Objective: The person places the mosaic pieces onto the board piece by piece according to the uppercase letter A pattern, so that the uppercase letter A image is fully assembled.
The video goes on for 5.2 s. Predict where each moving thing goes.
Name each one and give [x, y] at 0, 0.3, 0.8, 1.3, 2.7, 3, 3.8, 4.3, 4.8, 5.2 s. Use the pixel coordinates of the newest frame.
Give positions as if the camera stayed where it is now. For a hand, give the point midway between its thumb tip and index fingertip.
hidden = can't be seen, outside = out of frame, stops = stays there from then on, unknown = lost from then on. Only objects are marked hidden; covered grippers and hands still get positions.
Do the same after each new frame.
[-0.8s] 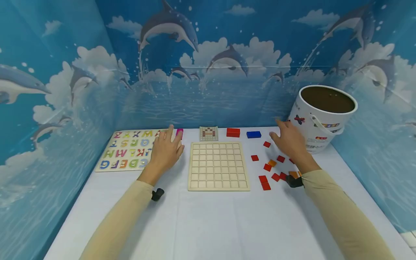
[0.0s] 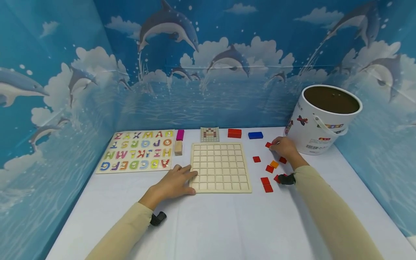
red square mosaic tile: [268, 145] [270, 144] [248, 138] [219, 145] stops
red square mosaic tile: hidden hidden [296, 161] [296, 161] [296, 161] [296, 161] [296, 161] [292, 155] [248, 144] [227, 149]
right hand: [277, 147] [279, 145] [255, 136] [224, 145] [304, 149] [303, 157] [299, 162] [296, 154] [255, 143] [233, 149]

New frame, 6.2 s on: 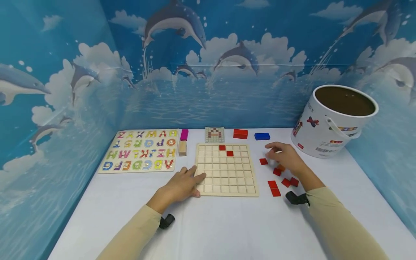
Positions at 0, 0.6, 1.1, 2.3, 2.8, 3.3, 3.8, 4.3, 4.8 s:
red square mosaic tile: [291, 163] [291, 163] [291, 161] [272, 152] [241, 158] [238, 160] stops
right hand: [271, 151] [298, 159] [296, 163] [278, 151] [247, 158] [248, 156] [268, 155] [268, 161] [266, 154]

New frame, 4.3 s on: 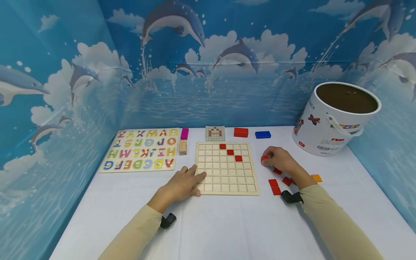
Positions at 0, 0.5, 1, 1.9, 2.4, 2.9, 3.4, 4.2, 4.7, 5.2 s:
red square mosaic tile: [264, 159] [263, 152] [246, 158] [239, 165] stops
red square mosaic tile: [295, 181] [295, 181] [295, 181] [295, 181] [295, 181] [295, 181] [296, 181] [286, 160] [243, 170] [240, 172]
right hand: [268, 160] [266, 152] [253, 159] [257, 158] [296, 163] [300, 176] [299, 181] [290, 159] [251, 169] [248, 171]

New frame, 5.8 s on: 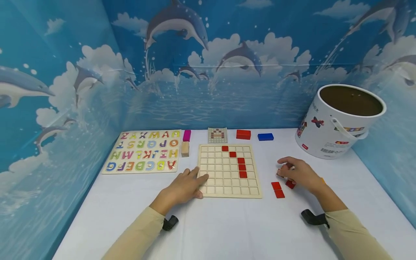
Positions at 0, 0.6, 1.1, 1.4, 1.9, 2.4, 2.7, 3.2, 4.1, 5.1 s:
red square mosaic tile: [291, 184] [290, 182] [293, 174] [278, 170] [236, 158] [217, 153] stops
red square mosaic tile: [281, 173] [281, 173] [281, 173] [281, 173] [281, 173] [281, 173] [281, 173] [281, 173] [282, 172] [280, 150]
right hand: [282, 168] [292, 184] [293, 173] [281, 169] [243, 157] [224, 153] [225, 152] [273, 146] [284, 174] [280, 150]

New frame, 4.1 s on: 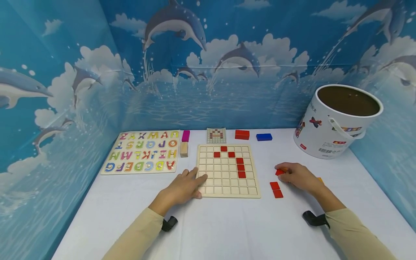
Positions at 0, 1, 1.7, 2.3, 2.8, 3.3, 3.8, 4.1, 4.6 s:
red square mosaic tile: [280, 172] [278, 150] [214, 156] [209, 160] stops
red square mosaic tile: [275, 186] [275, 186] [275, 186] [275, 186] [275, 186] [275, 186] [274, 185] [277, 183] [280, 164]
right hand: [282, 174] [279, 150] [219, 158] [219, 156] [274, 158] [280, 180] [279, 186] [282, 184] [283, 164]

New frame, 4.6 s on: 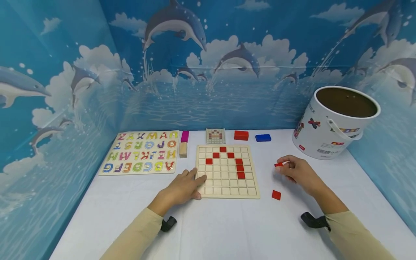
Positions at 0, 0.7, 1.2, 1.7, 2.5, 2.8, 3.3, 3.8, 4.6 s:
red square mosaic tile: [279, 165] [225, 160] [209, 167] stops
red square mosaic tile: [276, 195] [276, 195] [276, 195] [276, 195] [276, 195] [277, 196] [277, 194] [262, 173] [211, 173]
right hand: [282, 165] [231, 159] [215, 168] [240, 167] [279, 196] [280, 197] [279, 194] [266, 173] [217, 173]

